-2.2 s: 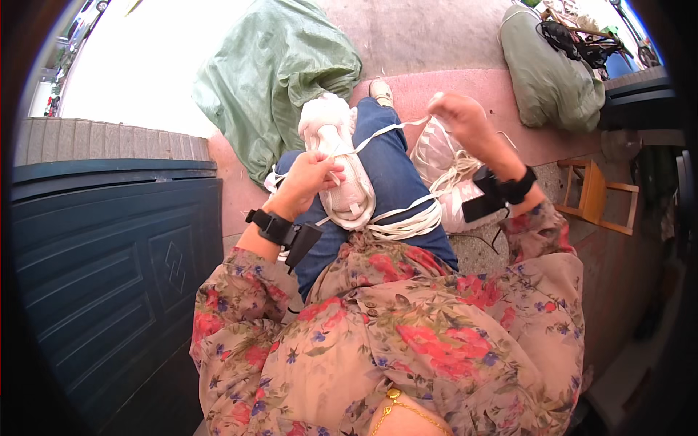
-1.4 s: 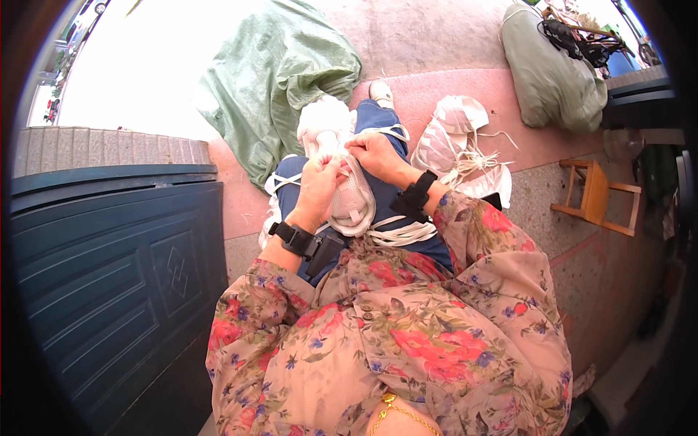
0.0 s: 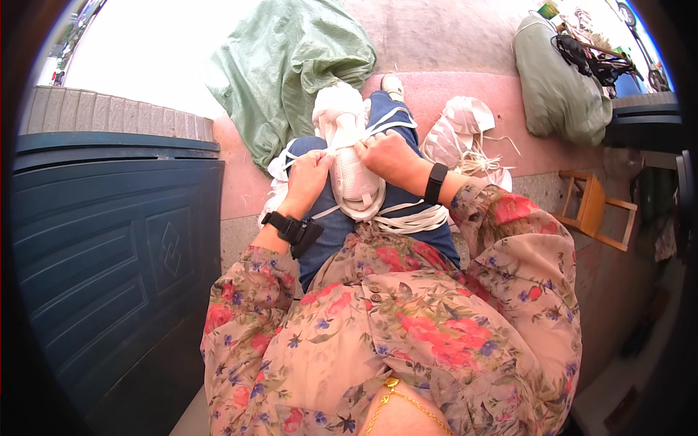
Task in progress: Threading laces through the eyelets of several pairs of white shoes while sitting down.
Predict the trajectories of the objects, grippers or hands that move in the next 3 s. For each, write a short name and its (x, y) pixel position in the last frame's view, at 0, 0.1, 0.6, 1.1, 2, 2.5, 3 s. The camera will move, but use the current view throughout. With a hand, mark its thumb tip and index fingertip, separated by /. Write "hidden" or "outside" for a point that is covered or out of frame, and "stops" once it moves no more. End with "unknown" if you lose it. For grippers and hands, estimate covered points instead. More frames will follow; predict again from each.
white shoelace: (345, 146) (345, 146) (363, 147) (345, 149) (335, 149) (368, 153) (346, 144)
left hand: (328, 156)/(327, 156) (329, 152)/(329, 152) (330, 149)/(326, 148) (343, 160)/(332, 154) (338, 161)/(339, 154) (420, 209)/(422, 203) (350, 155)/(346, 149)
right hand: (370, 156)/(368, 151) (368, 153)/(366, 148) (352, 220)/(341, 214) (351, 153)/(349, 152) (344, 159)/(346, 156) (404, 130)/(391, 133) (351, 147)/(345, 146)

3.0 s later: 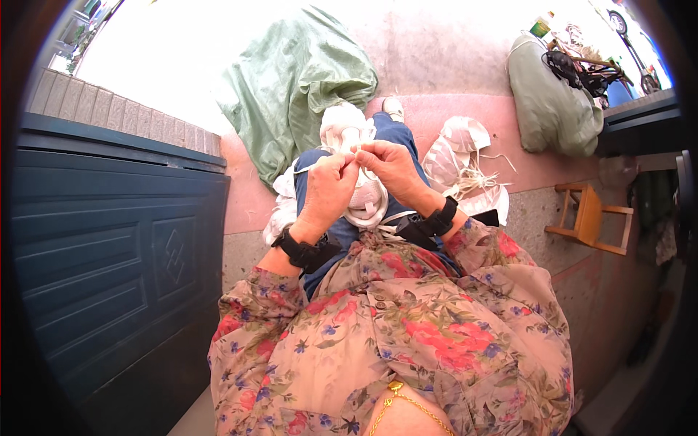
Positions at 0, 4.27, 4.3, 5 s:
white shoelace: (353, 153) (373, 158) (375, 157) (367, 153)
left hand: (357, 162)/(352, 158) (342, 154)/(339, 157) (340, 153)/(337, 155) (355, 146)/(350, 145)
right hand: (358, 155)/(352, 155) (438, 80)/(437, 86) (406, 112)/(406, 114) (378, 139)/(384, 139)

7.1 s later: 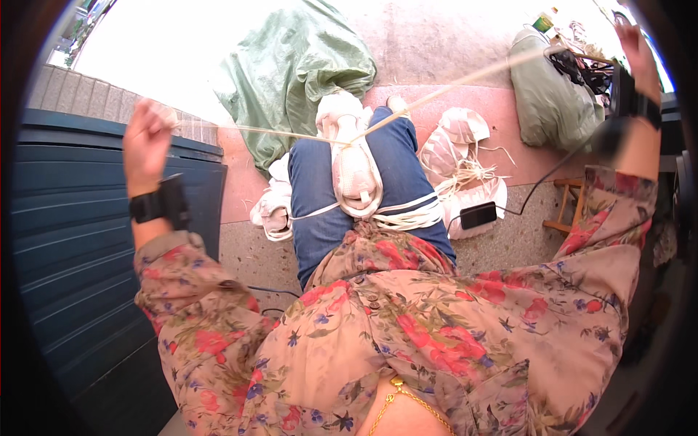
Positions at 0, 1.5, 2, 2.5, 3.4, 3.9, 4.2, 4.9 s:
white shoelace: (347, 144) (352, 146) (352, 147) (362, 143) (392, 142) (344, 151) (347, 147) (359, 141)
left hand: (144, 101)/(142, 113) (333, 154)/(331, 153) (341, 165)/(332, 159) (353, 144)/(347, 138) (368, 137)/(363, 134) (339, 162)/(334, 156) (335, 156)/(337, 152) (328, 135)/(319, 143)
right hand: (623, 25)/(617, 27) (373, 146)/(376, 146) (369, 155)/(376, 151) (372, 153)/(370, 150) unknown

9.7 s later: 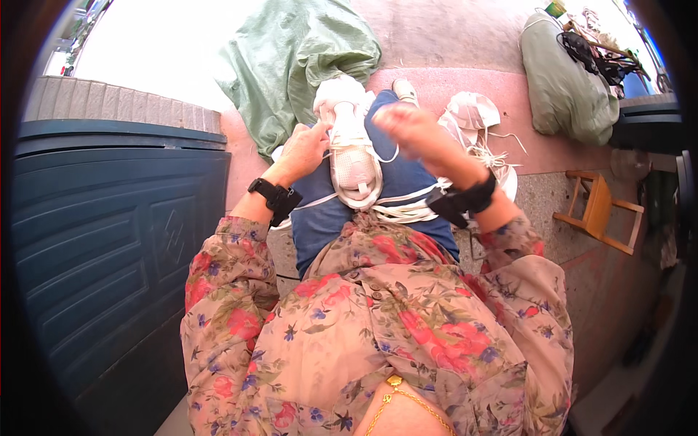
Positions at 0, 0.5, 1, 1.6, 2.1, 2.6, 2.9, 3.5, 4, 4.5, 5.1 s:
white shoelace: (353, 144) (343, 146) (368, 144) (382, 144) (329, 151) (352, 144) (353, 145) (354, 144) (368, 138) (335, 134) (347, 143)
left hand: (327, 143)/(329, 130) (322, 139)/(322, 125) (326, 137)/(329, 131) (347, 154)/(346, 150) (95, 125)/(103, 128) (341, 158)/(338, 155) (339, 162)/(337, 161) (345, 155)/(345, 140) (361, 139)/(357, 136) (195, 48)/(203, 44) (320, 156)/(322, 147)
right hand: (378, 118)/(376, 125) (341, 162)/(343, 155) (629, 113)/(632, 128) (621, 128)/(619, 142) (378, 148)/(381, 140) (384, 157)/(387, 161) (385, 155)/(388, 157) (375, 161)/(366, 139) (390, 109)/(382, 107) (366, 151)/(367, 151) (363, 156)/(360, 154)

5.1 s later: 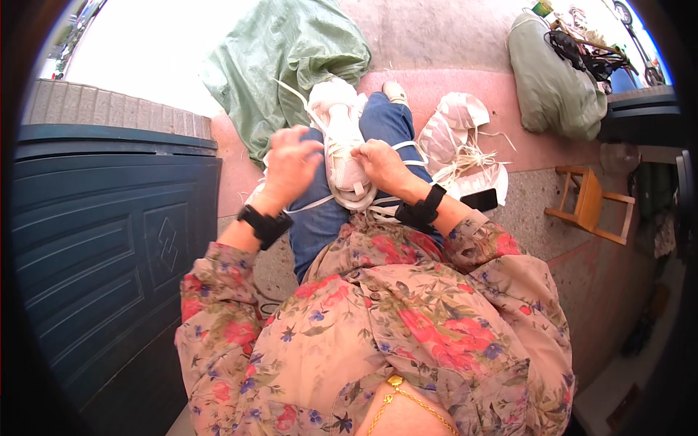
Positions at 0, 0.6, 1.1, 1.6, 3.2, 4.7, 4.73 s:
white shoelace: (342, 145) (344, 148) (334, 159) (343, 157) stops
left hand: (316, 158)/(317, 149) (332, 172)/(333, 160) (213, 179)/(211, 183) (286, 156)/(287, 151) (316, 176)/(314, 185) (327, 185)/(327, 181) (325, 184)/(325, 180)
right hand: (359, 158)/(355, 155) (359, 147)/(353, 132) (358, 128)/(350, 114) (498, 93)/(499, 90) (382, 154)/(382, 151) (395, 167)/(390, 164) (393, 166)/(388, 163)

